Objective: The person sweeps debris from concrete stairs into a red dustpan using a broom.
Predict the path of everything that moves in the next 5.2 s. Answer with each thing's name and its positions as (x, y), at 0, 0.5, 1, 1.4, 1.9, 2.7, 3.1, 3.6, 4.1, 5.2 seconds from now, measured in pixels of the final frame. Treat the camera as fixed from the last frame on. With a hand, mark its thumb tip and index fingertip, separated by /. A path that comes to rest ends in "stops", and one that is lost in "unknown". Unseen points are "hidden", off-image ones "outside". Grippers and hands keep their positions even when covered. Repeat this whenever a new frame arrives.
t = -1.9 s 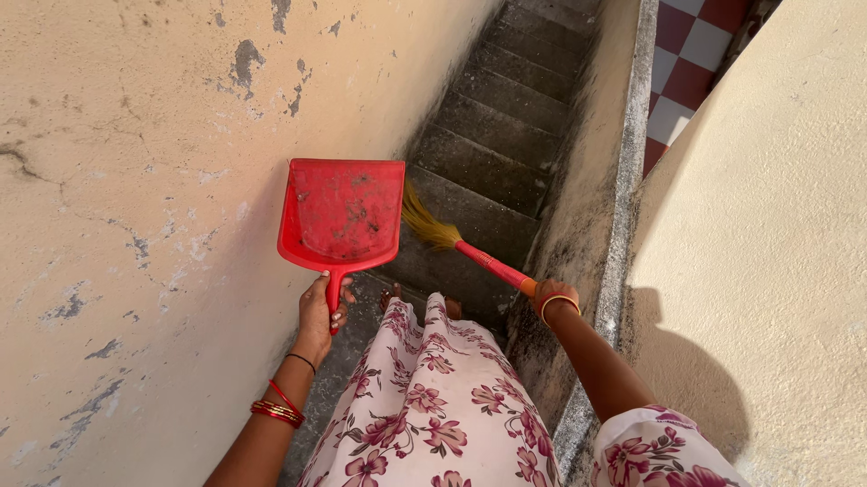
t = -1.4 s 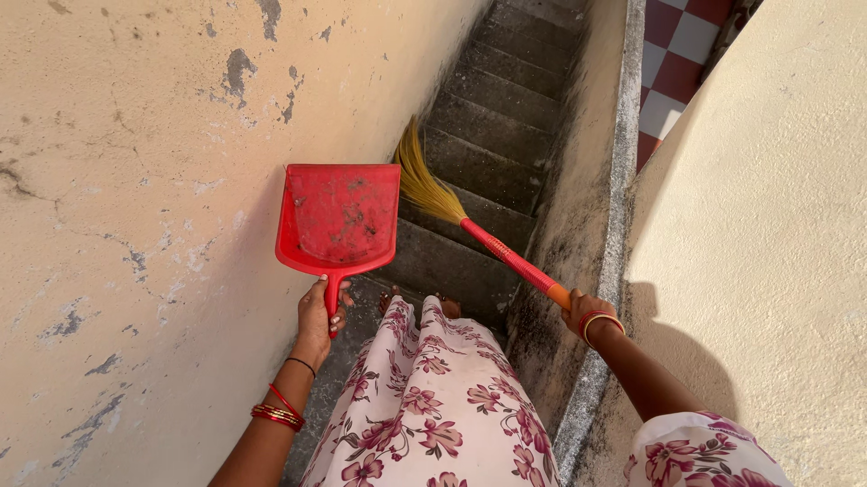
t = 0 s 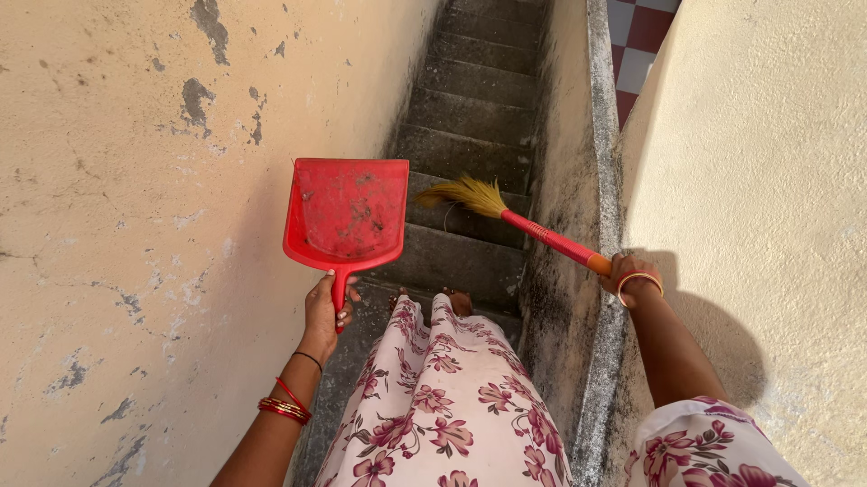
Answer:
red plastic dustpan: (347, 219) (352, 220) (365, 216) (367, 215) (371, 216) (358, 212) (349, 210) (336, 212) (324, 217) (329, 209)
grass broom with red handle: (520, 222) (531, 248) (530, 233) (544, 249) (521, 245) (518, 250) (500, 223) (468, 228) (461, 240) (461, 255)
left hand: (330, 270)/(354, 280) (333, 271)/(357, 281) (342, 265)/(364, 276) (343, 264)/(365, 276) (346, 265)/(367, 276) (331, 260)/(354, 272) (323, 259)/(345, 273) (311, 260)/(333, 273) (299, 267)/(324, 278) (303, 257)/(327, 270)
right hand: (601, 278)/(618, 267) (612, 282)/(615, 260) (625, 284)/(639, 272) (603, 299)/(614, 299) (588, 317)/(611, 312) (565, 323)/(587, 327) (495, 282)/(501, 306) (403, 250)/(408, 255) (453, 259)/(452, 263) (424, 270)/(431, 277)

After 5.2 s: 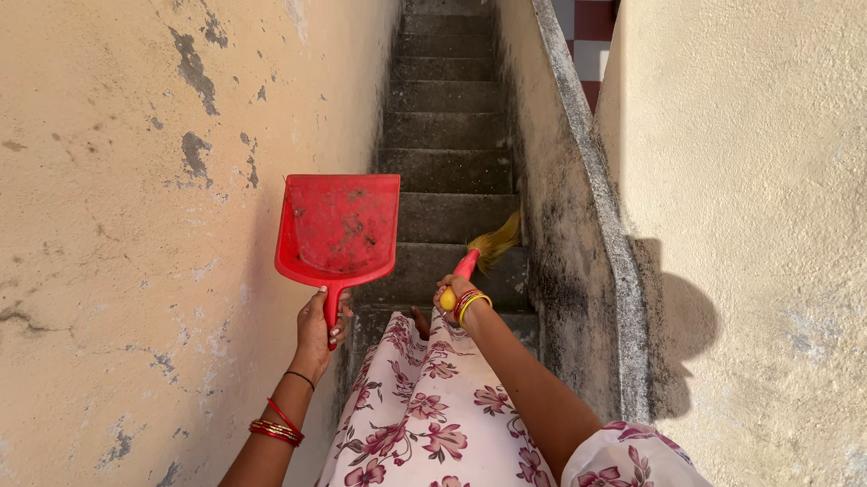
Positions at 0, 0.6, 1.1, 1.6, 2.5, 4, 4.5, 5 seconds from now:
red plastic dustpan: (339, 235) (340, 214) (333, 195) (346, 145) (363, 113) (357, 137) (363, 136) (365, 136)
grass broom with red handle: (471, 258) (486, 223) (459, 226) (461, 164) (471, 164) (472, 154) (478, 173) (468, 160)
left hand: (322, 287)/(347, 296) (320, 266)/(345, 276) (314, 247)/(338, 255) (330, 196)/(351, 204) (358, 158)/(377, 162) (361, 178)/(380, 179) (365, 178)/(384, 179) (368, 179)/(387, 180)
right hand: (438, 280)/(447, 286) (480, 311)/(484, 313) (465, 291)/(467, 291) (511, 229)/(516, 222) (521, 181)/(522, 169) (536, 176)/(552, 170) (536, 180)/(546, 168) (541, 194)/(554, 189)

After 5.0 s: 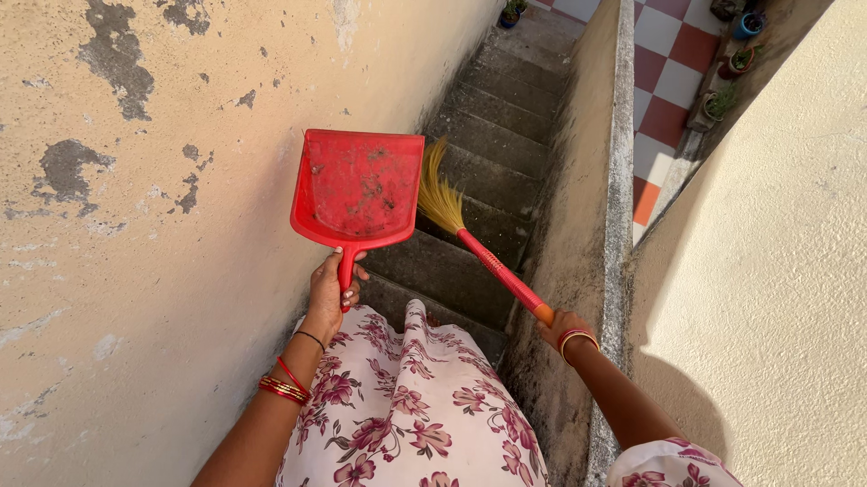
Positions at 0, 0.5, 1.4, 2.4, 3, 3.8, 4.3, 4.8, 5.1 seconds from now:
red plastic dustpan: (356, 195) (361, 194) (371, 183) (380, 162) (383, 146) (385, 128) (385, 133) (402, 141) (403, 145)
grass broom with red handle: (475, 246) (478, 251) (501, 240) (519, 260) (523, 246) (493, 246) (511, 241) (519, 254) (536, 250)
left hand: (337, 248)/(362, 254) (340, 246)/(365, 252) (349, 235)/(373, 244) (355, 213)/(378, 222) (353, 192)/(376, 206) (348, 170)/(370, 186) (349, 173)/(370, 191) (369, 182)/(389, 197) (371, 186)/(391, 201)
right hand: (540, 324)/(558, 321) (513, 302)/(533, 305) (551, 316)/(570, 315) (589, 305)/(606, 294) (600, 300)/(616, 290) (548, 328)/(566, 331) (537, 313)/(549, 320) (581, 310)/(599, 312) (568, 312)/(580, 317)

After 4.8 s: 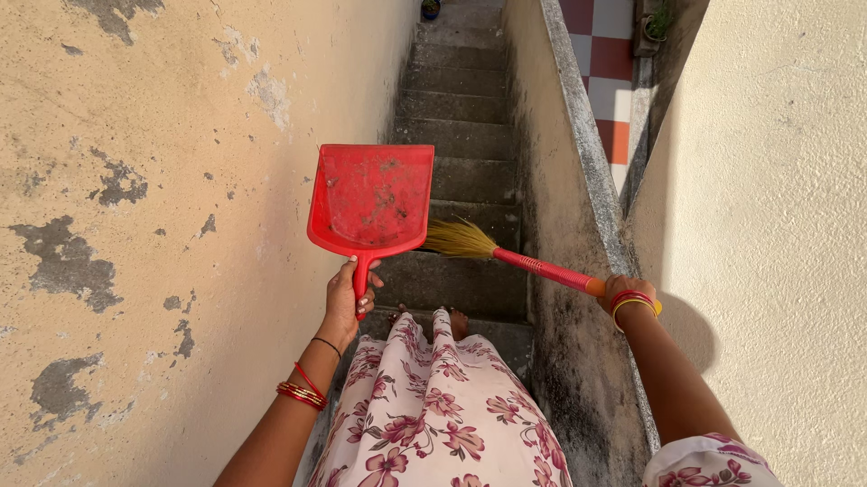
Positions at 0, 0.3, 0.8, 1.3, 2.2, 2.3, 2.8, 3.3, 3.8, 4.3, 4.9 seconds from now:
red plastic dustpan: (370, 206) (373, 209) (386, 210) (391, 211) (382, 213) (385, 211) (368, 201) (362, 190) (368, 181) (375, 177) (361, 181)
grass broom with red handle: (518, 260) (533, 250) (528, 261) (524, 240) (519, 230) (517, 233) (533, 240) (518, 257) (502, 232) (470, 244) (465, 263)
left hand: (352, 257)/(377, 262) (355, 261)/(380, 265) (371, 262)/(394, 267) (377, 263)/(400, 268) (374, 264)/(397, 268) (375, 264)/(398, 266) (353, 254)/(377, 258) (339, 240)/(364, 248) (343, 227)/(366, 237) (347, 221)/(370, 233) (335, 231)/(361, 241)
right hand: (595, 297)/(612, 292) (583, 301)/(595, 301) (606, 308)/(621, 300) (599, 305)/(617, 302) (592, 289)/(614, 292) (600, 293)/(620, 288) (596, 290)/(611, 291) (575, 316)/(597, 318) (511, 298)/(512, 325) (418, 266)/(422, 272) (462, 290)/(461, 292)

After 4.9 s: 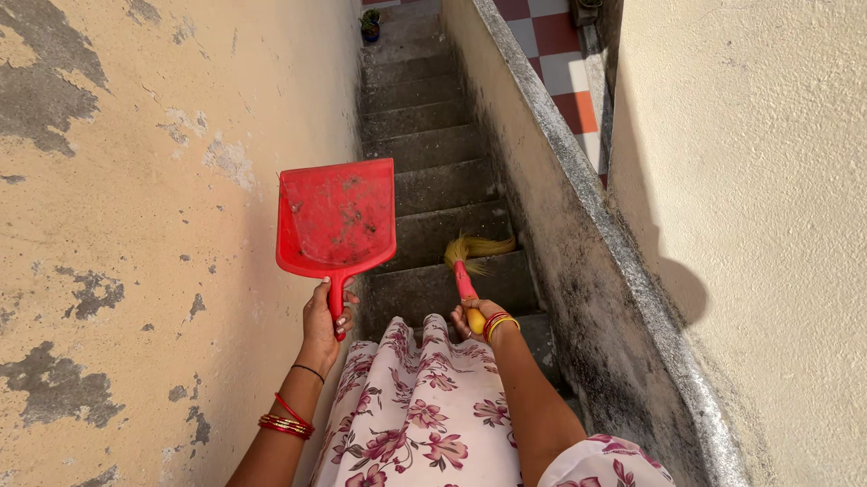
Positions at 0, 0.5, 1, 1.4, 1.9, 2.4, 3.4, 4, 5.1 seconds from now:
red plastic dustpan: (337, 223) (337, 235) (336, 239) (326, 246) (330, 237) (327, 242) (325, 247) (316, 255) (336, 247)
grass broom with red handle: (462, 273) (465, 266) (471, 240) (467, 277) (448, 233) (441, 276) (441, 242) (423, 271) (526, 242)
left hand: (324, 279)/(352, 282) (329, 290)/(356, 292) (329, 294)/(357, 295) (320, 302)/(349, 301) (324, 292)/(351, 294) (322, 297)/(349, 297) (321, 302)/(348, 301) (315, 309)/(341, 309) (334, 301)/(360, 302)
right hand: (465, 301)/(465, 303) (464, 326)/(467, 325) (451, 323)/(454, 326) (449, 322)/(448, 316) (441, 312)/(445, 316) (416, 313)/(424, 315) (426, 318)/(428, 321) (430, 326)/(433, 324) (610, 259)/(603, 244)

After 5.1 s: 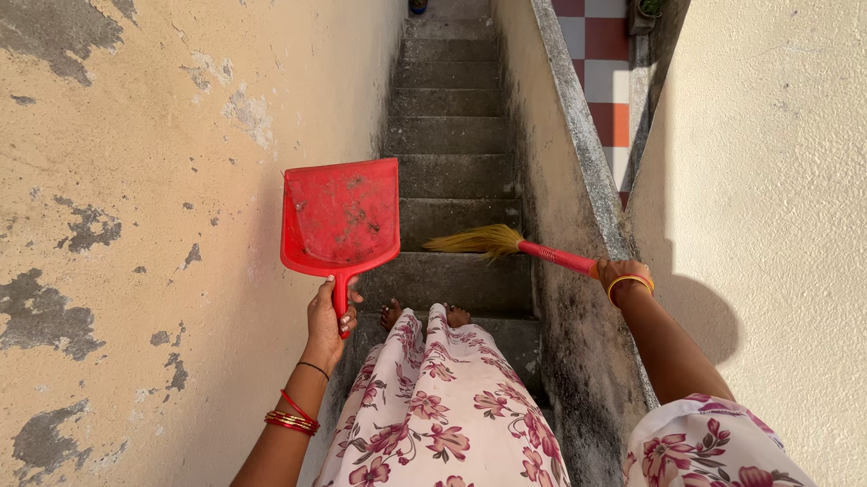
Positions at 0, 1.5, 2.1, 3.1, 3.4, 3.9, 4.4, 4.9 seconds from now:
red plastic dustpan: (341, 222) (371, 229) (383, 224) (375, 219) (374, 214) (367, 180) (355, 136) (343, 125)
grass broom with red handle: (534, 249) (529, 264) (542, 249) (505, 249) (491, 225) (488, 179) (461, 174) (448, 177)
left hand: (330, 276)/(355, 280) (361, 284)/(384, 287) (373, 279)/(397, 283) (370, 274)/(393, 277) (367, 269)/(390, 273) (361, 231)/(384, 233) (345, 182)/(367, 187) (327, 169)/(349, 175)
right hand: (614, 283)/(611, 266) (604, 314)/(609, 297) (551, 318)/(567, 326) (492, 307)/(496, 308) (503, 291)/(507, 289) (527, 256)/(528, 241) (518, 225)/(516, 206) (526, 187)/(507, 172)

